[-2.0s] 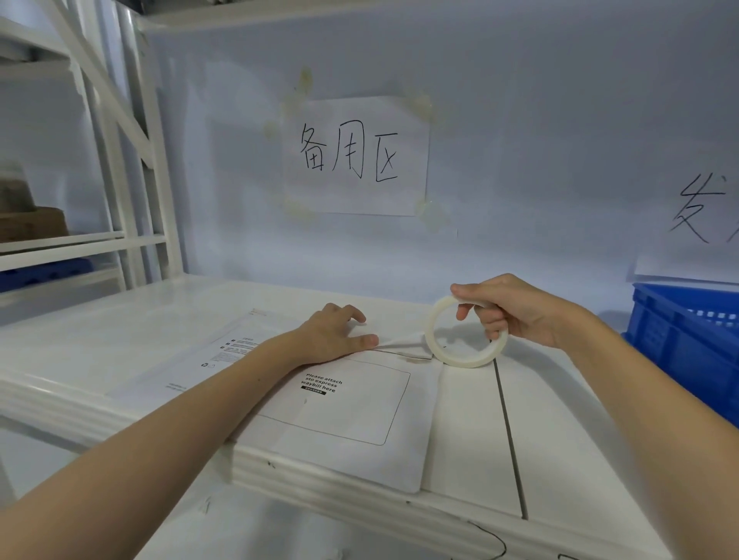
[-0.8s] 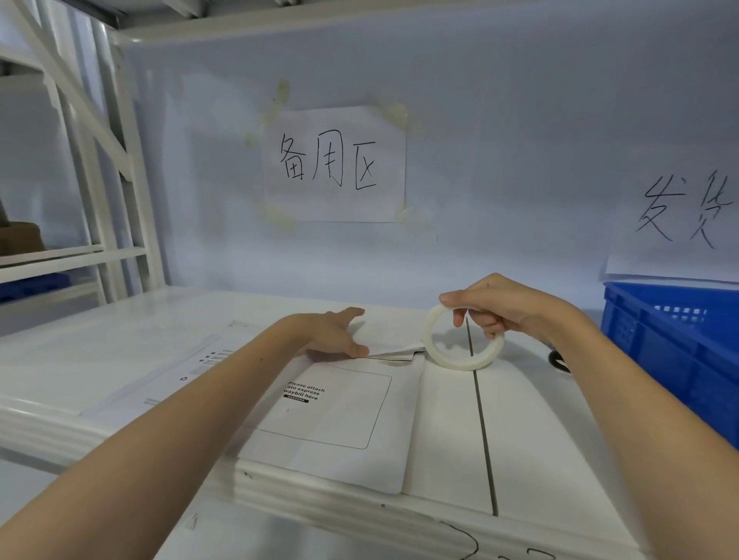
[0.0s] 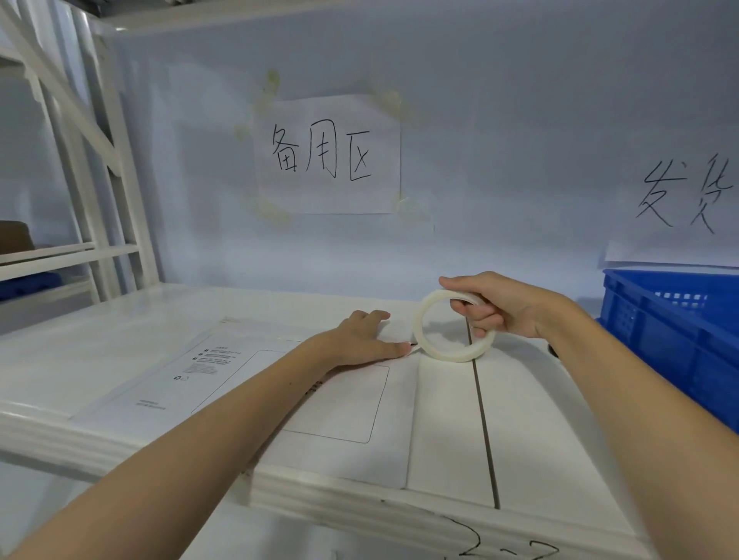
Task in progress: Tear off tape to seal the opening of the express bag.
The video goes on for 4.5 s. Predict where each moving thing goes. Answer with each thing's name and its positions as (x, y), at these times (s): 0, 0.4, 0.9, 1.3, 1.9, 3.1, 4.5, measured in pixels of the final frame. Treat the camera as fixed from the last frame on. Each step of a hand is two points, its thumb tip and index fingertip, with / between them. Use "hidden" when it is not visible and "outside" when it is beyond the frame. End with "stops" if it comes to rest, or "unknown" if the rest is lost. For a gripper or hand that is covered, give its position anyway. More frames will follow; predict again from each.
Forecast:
roll of clear tape: (454, 326) (460, 325) (463, 326) (469, 324) (472, 325) (479, 325) (478, 325)
black-handled scissors: (552, 351) (552, 351) (552, 351) (552, 351) (552, 351) (552, 351) (526, 427)
left hand: (411, 344)/(388, 313) (411, 347)/(406, 313) (410, 346)/(404, 311) (413, 346)/(406, 314) (398, 331)/(408, 320) (446, 312)/(455, 309) (447, 313)/(456, 302)
right hand: (438, 280)/(462, 308) (443, 284)/(462, 312) (453, 287)/(470, 303) (456, 285)/(473, 303) (465, 283)/(483, 305) (558, 320)/(569, 325) (523, 445)/(572, 492)

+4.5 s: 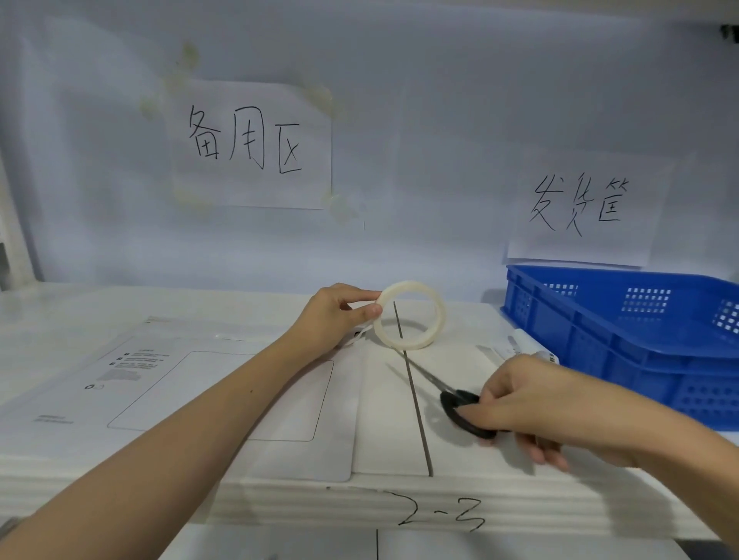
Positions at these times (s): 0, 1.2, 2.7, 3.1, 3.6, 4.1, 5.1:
black-handled scissors: (455, 400) (381, 361) (390, 350) (396, 351) (391, 349) (390, 348) (385, 347)
right hand: (452, 416)/(490, 450) (371, 359)/(405, 386) (377, 340)/(400, 369) (382, 342)/(400, 369) (370, 343)/(392, 368) (374, 340)/(392, 366) (367, 338)/(386, 364)

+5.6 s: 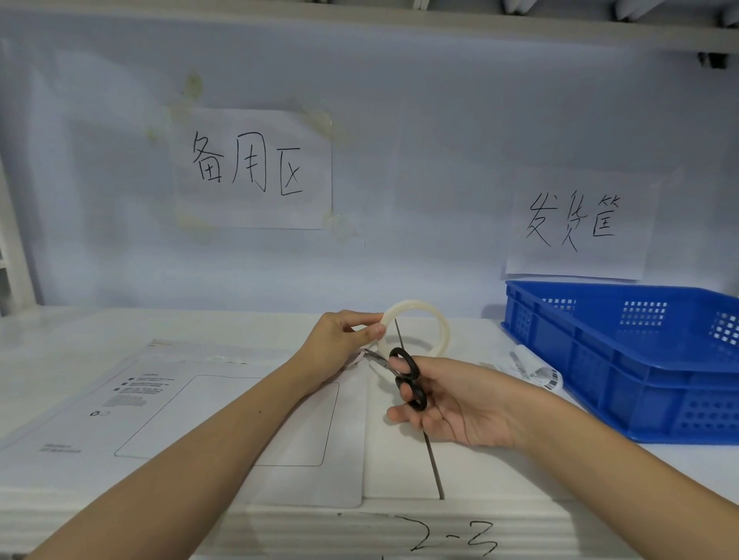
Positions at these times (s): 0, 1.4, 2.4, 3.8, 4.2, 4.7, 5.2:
roll of clear tape: (413, 333) (414, 332) (417, 332) (411, 337) (427, 343) (419, 351) (443, 347)
black-handled scissors: (401, 374) (399, 370) (399, 369) hidden (485, 336) stops
white express bag: (207, 418) (207, 418) (207, 418) (207, 418) (207, 418) (215, 421) (231, 427)
left hand: (384, 326)/(391, 317) (384, 325)/(391, 316) (384, 325)/(392, 317) (379, 323)/(380, 316) (347, 352)/(352, 348) (373, 361)/(349, 354) (372, 352)/(347, 344)
right hand: (386, 365)/(404, 391) (386, 359)/(402, 387) (381, 357)/(399, 383) (402, 288)/(400, 317) (448, 327)/(442, 330) (426, 324)/(422, 327) (374, 318)/(370, 307)

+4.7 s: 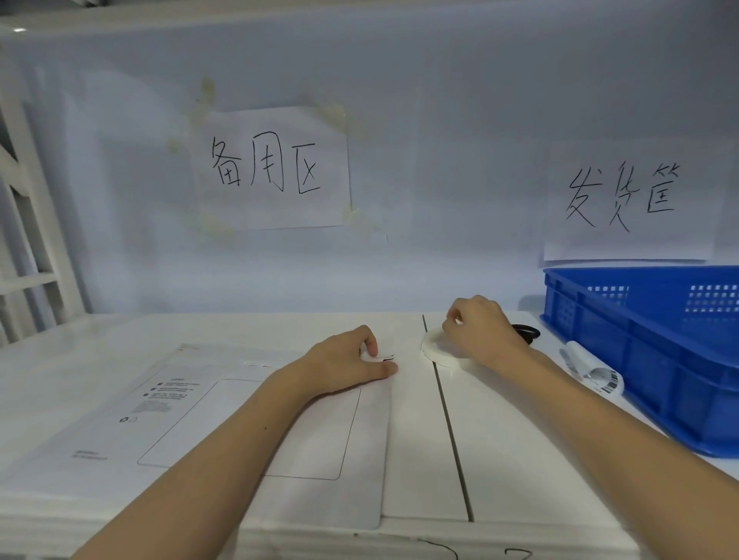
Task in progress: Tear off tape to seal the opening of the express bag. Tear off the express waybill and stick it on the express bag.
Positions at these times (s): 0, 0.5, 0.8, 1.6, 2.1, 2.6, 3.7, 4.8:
roll of clear tape: (447, 350) (471, 344) (494, 339) stops
white express bag: (231, 430) (249, 434) (264, 445) (262, 452) (323, 434) (353, 432) stops
printed waybill label: (591, 371) (591, 371) (591, 371) (591, 371) hidden hidden (380, 340) (355, 346)
left hand: (397, 362)/(372, 355) (397, 352)/(371, 343) (363, 354)/(366, 359) (211, 399)/(212, 372) (279, 394)/(279, 367) (291, 354)/(299, 338) (373, 343)/(385, 311) (372, 315)/(363, 313)
right hand: (453, 320)/(450, 324) (396, 316)/(392, 305) (363, 343)/(358, 323) (354, 387)/(358, 354) (558, 336)/(580, 361) (584, 344)/(588, 359) (396, 309)/(396, 319) (364, 340)/(348, 320)

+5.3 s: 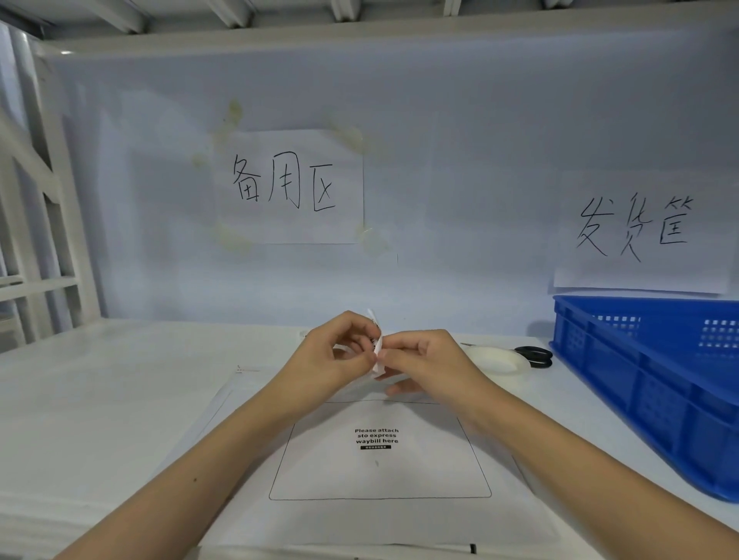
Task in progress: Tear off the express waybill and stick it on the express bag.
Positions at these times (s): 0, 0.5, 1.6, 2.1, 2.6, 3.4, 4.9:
printed waybill label: (376, 346) (373, 342) (332, 302) (381, 339) (387, 346) (367, 380) (355, 426)
translucent label backing paper: hidden hidden (475, 356) hidden hidden hidden (457, 356)
left hand: (373, 357)/(380, 342) (387, 364)/(378, 355) (345, 322)/(341, 323) (378, 366)/(379, 360) (390, 368)/(388, 362) (347, 326)/(343, 349) (315, 407)/(309, 406)
right hand: (376, 357)/(368, 365) (384, 356)/(378, 361) (531, 338)/(531, 348) (403, 307)/(420, 354) (423, 348)/(419, 360) (430, 389)/(429, 400) (413, 410)/(406, 411)

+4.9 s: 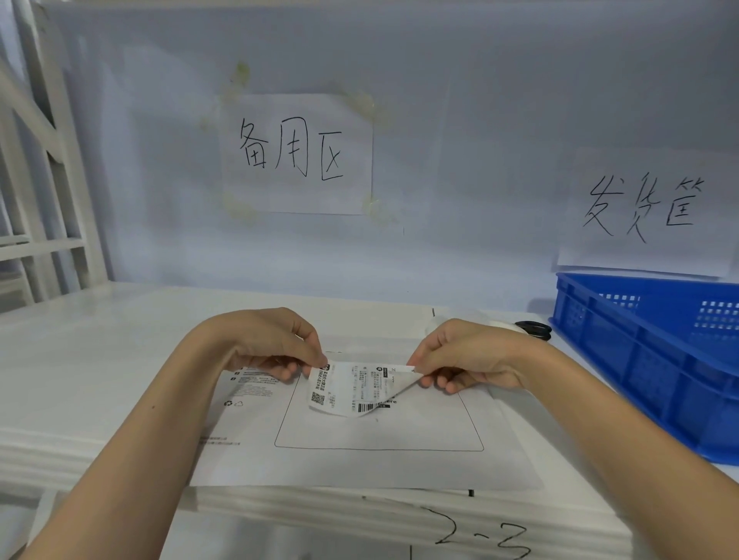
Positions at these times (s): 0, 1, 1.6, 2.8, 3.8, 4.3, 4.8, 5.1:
printed waybill label: (360, 387) (362, 395) (372, 398) (377, 403) (399, 405) (409, 405) stops
left hand: (323, 368)/(317, 367) (319, 381)/(343, 385) (357, 414)/(347, 388) (329, 420)/(337, 389) (366, 422)/(373, 373) (353, 403)/(370, 371) (339, 412)/(357, 392) (355, 389)/(359, 390)
right hand: (417, 374)/(409, 374) (419, 379)/(407, 376) (411, 399)/(399, 390) (430, 419)/(418, 388) (437, 415)/(425, 377) (475, 418)/(452, 380) (475, 414)/(451, 389) (476, 425)/(483, 419)

